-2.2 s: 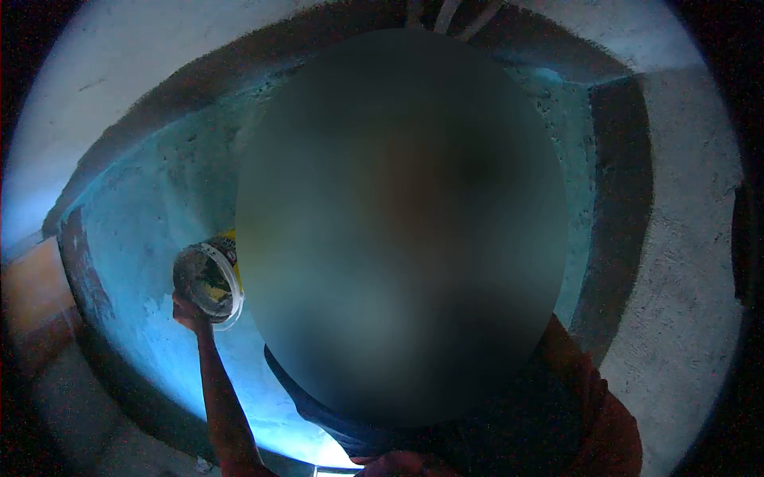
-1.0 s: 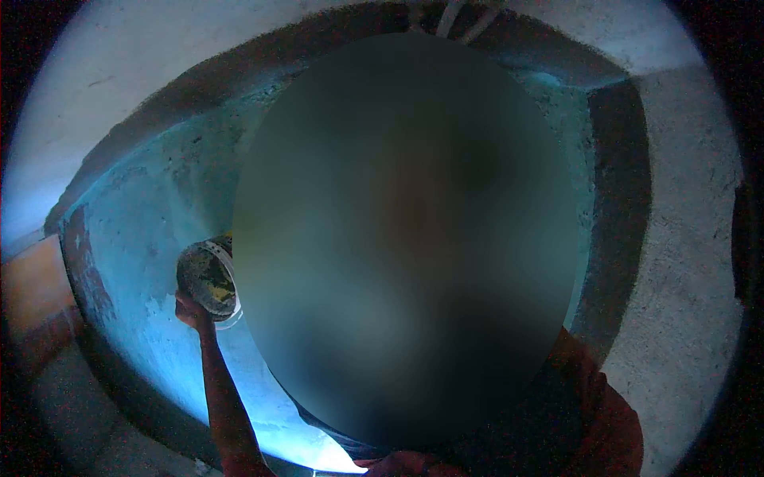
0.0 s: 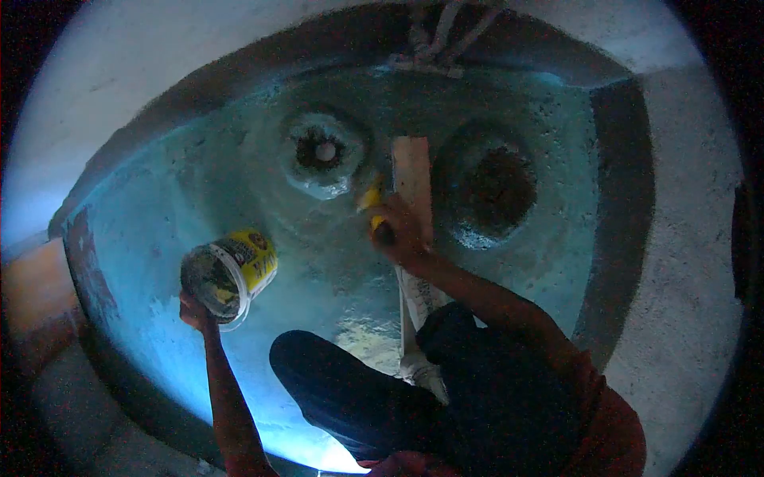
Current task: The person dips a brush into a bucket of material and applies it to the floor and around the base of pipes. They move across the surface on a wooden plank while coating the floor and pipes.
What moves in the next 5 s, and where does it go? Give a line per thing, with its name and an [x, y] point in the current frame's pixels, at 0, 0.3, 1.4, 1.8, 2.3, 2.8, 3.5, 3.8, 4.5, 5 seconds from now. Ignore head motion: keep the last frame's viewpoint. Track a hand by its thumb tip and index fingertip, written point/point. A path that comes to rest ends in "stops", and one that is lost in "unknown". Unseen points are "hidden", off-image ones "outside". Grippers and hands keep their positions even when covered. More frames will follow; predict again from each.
paintbrush with yellow and black handle: [374, 205] [375, 188] [380, 129] [378, 121] [380, 127] [269, 113] [352, 112] [349, 93] [334, 79] [324, 70]
right hand: [371, 228]/[369, 212] [348, 248]/[339, 236] [390, 144]/[386, 131] [383, 124]/[384, 115] [387, 120]/[395, 117] [266, 98]/[270, 99] [356, 99]/[368, 95] [339, 88]/[358, 83] [298, 95]/[312, 78] [314, 73]/[332, 53]

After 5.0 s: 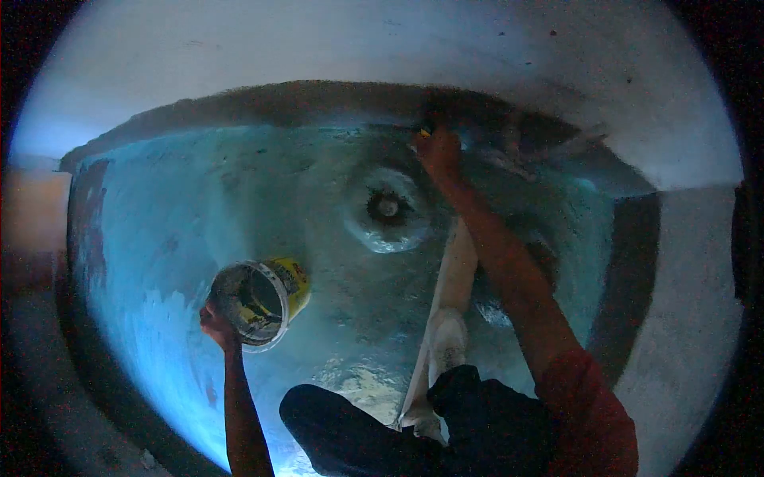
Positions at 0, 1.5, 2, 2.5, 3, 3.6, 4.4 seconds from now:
paintbrush with yellow and black handle: [421, 134] [328, 236] [332, 194] [408, 270] [397, 281] [570, 245] [510, 283]
right hand: [413, 134]/[432, 120] [330, 238]/[320, 230] [340, 190]/[333, 182] [435, 283]/[421, 280] [421, 300]/[410, 299] [579, 245]/[580, 246] [514, 292]/[511, 279]

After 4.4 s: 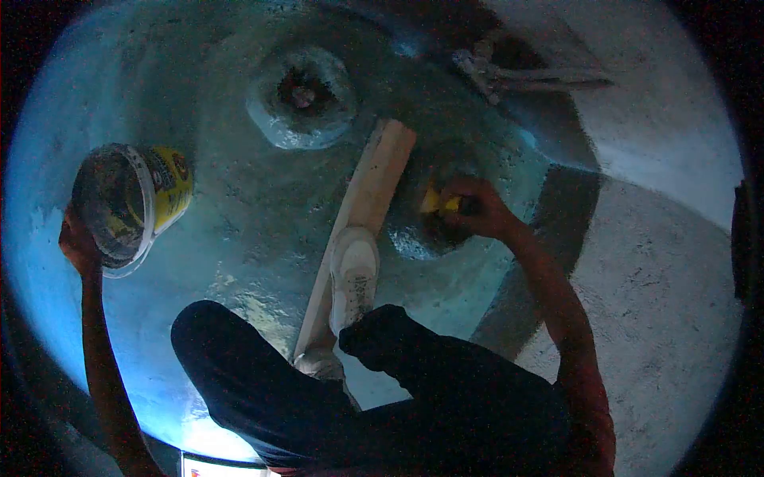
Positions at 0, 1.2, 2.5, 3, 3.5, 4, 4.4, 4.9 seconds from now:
paintbrush with yellow and black handle: [443, 203] [453, 161] [459, 179] [432, 227] [454, 218] [434, 170] [428, 220] [436, 171]
right hand: [447, 214]/[446, 199] [454, 171]/[456, 159] [459, 190]/[464, 174] [436, 239]/[435, 226] [455, 233]/[461, 214] [441, 184]/[439, 169] [440, 233]/[433, 209] [438, 186]/[433, 171]

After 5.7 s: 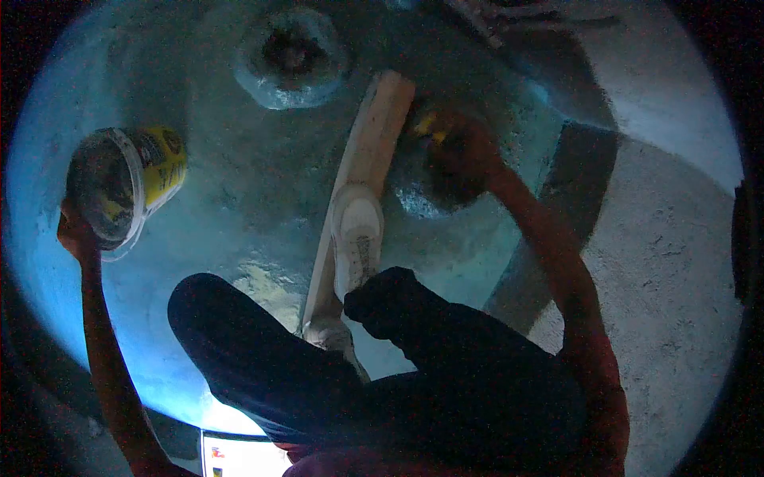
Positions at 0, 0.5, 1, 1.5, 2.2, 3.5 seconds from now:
yellow plastic bucket: [125, 186] [124, 184] [111, 191] [90, 183] [91, 180] [519, 153]
paintbrush with yellow and black handle: [431, 128] [434, 234] [463, 251] [485, 265] hidden [483, 130]
left hand: [66, 202]/[71, 196] [68, 201]/[70, 199] [67, 205]/[72, 207] [76, 194]/[70, 192] [73, 207]/[68, 184] [528, 89]/[506, 68]
right hand: [442, 141]/[442, 125] [439, 280]/[432, 270] [439, 268]/[437, 263] [476, 265]/[475, 269] [459, 277]/[466, 272] [475, 150]/[474, 129]

